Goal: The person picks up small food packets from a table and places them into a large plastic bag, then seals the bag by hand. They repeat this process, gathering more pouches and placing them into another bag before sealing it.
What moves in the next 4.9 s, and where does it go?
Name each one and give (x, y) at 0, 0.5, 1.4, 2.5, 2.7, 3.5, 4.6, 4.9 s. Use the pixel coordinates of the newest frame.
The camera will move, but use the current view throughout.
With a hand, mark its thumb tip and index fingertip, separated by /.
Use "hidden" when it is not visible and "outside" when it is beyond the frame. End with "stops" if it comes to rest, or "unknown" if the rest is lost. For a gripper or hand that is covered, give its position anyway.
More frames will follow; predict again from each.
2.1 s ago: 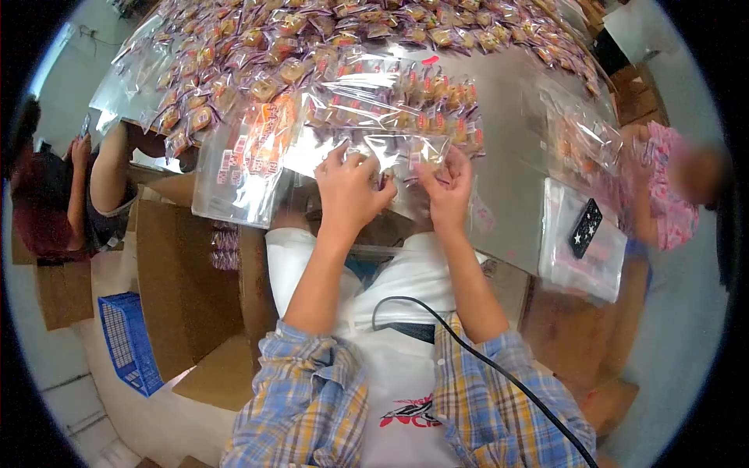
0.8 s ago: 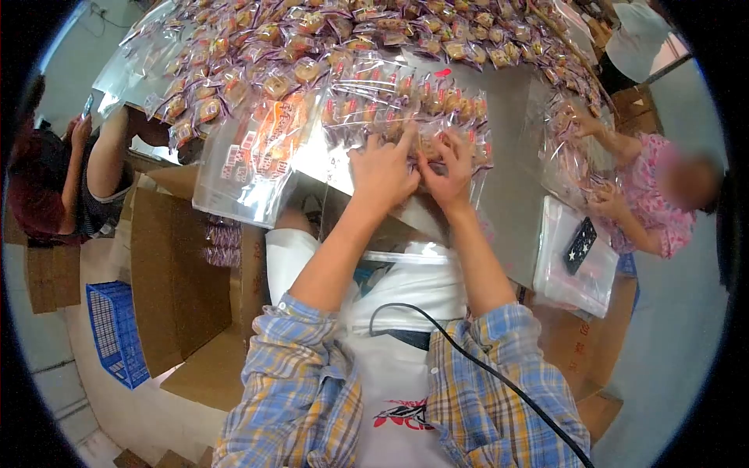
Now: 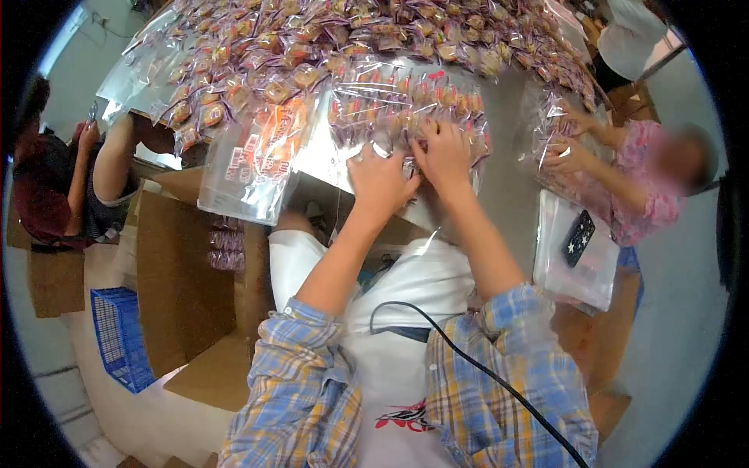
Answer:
bunch of purple-edged snack packets: (407, 178) (414, 184) (421, 175) (418, 177) (411, 178) (404, 181) (407, 196) (403, 190)
small bunch of wrapped cakes: (435, 133) (437, 124) (441, 120) (450, 122) (450, 122) (450, 122) hidden hidden
left hand: (410, 177)/(396, 159) (419, 171)/(406, 125) (423, 163)/(408, 119) (421, 176)/(403, 134) (415, 172)/(398, 156) (409, 169)/(379, 138) (411, 186)/(394, 152) (416, 169)/(396, 147)
right hand: (414, 142)/(422, 120) (418, 137)/(423, 114) (430, 139)/(425, 106) (414, 142)/(404, 110) (404, 132)/(382, 109) (378, 128)/(371, 107) (422, 140)/(420, 114) (423, 142)/(423, 118)

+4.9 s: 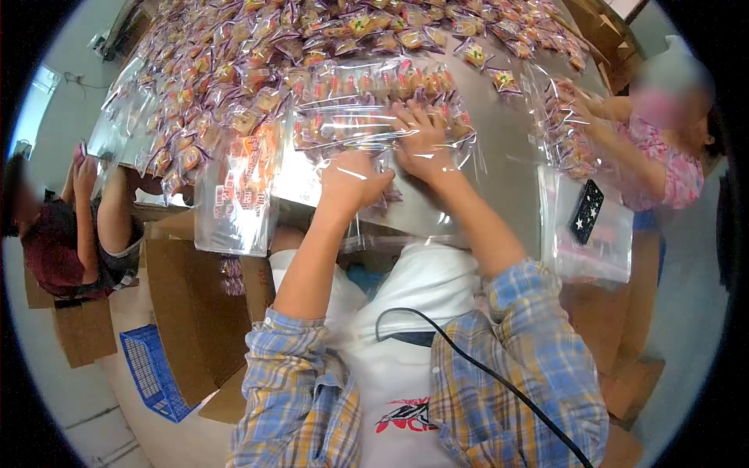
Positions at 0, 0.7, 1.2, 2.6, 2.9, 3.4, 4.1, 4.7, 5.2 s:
bunch of purple-edged snack packets: (382, 199) (388, 192) (379, 197) (391, 209) (395, 201) (393, 191) (391, 180) (377, 185) (377, 198)
left hand: (389, 175)/(367, 156) (388, 179)/(355, 131) (382, 164)/(347, 117) (395, 189)/(378, 154) (405, 179)/(385, 153) (402, 167)/(373, 143) (402, 154)/(381, 150) (382, 166)/(366, 159) (388, 177)/(361, 148)
right hand: (396, 143)/(390, 118) (376, 135)/(370, 113) (386, 143)/(374, 119) (431, 138)/(412, 114) (423, 135)/(413, 111) (405, 140)/(389, 113) (399, 136)/(393, 110) (383, 136)/(375, 111) (409, 149)/(416, 111)

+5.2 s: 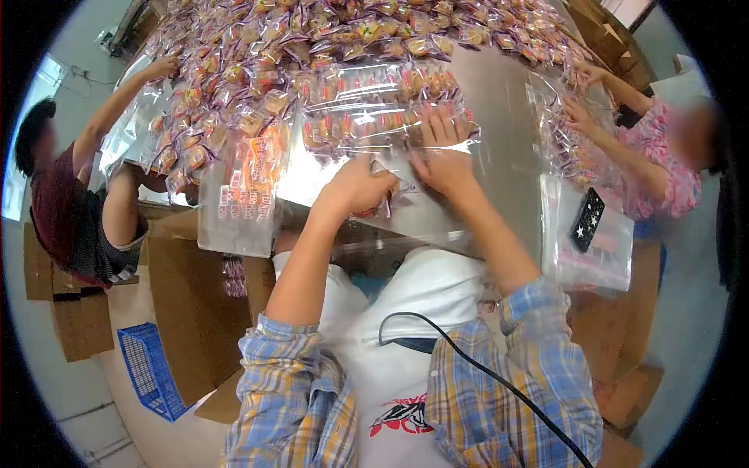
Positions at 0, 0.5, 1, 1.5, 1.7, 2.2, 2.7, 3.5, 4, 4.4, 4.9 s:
large clear plastic bag with rows of snacks: (389, 144) (390, 143) (389, 140) (388, 138) (392, 146) (392, 146) (392, 146) (392, 146) (391, 144) (394, 151) (400, 155)
bunch of purple-edged snack packets: (382, 202) (393, 196) (389, 202) (388, 198) (388, 206) (388, 222) (397, 281) (398, 225) (401, 195) (408, 188) (411, 186)
left hand: (394, 182)/(367, 153) (401, 181)/(374, 151) (397, 182)/(377, 152) (393, 202)/(380, 184) (391, 209)/(378, 188) (371, 216)/(361, 197) (362, 287)/(371, 248) (327, 220)/(298, 203) (331, 222)/(327, 218) (335, 221)/(323, 211) (344, 226)/(336, 207)
right hand: (414, 155)/(422, 117) (419, 142)/(418, 113) (413, 141)/(415, 112) (372, 149)/(366, 124) (401, 191)/(403, 167) (380, 253)/(391, 195) (390, 327)/(406, 253) (407, 239)/(388, 220) (380, 222)/(373, 180) (365, 207)/(365, 165) (405, 207)/(409, 170)

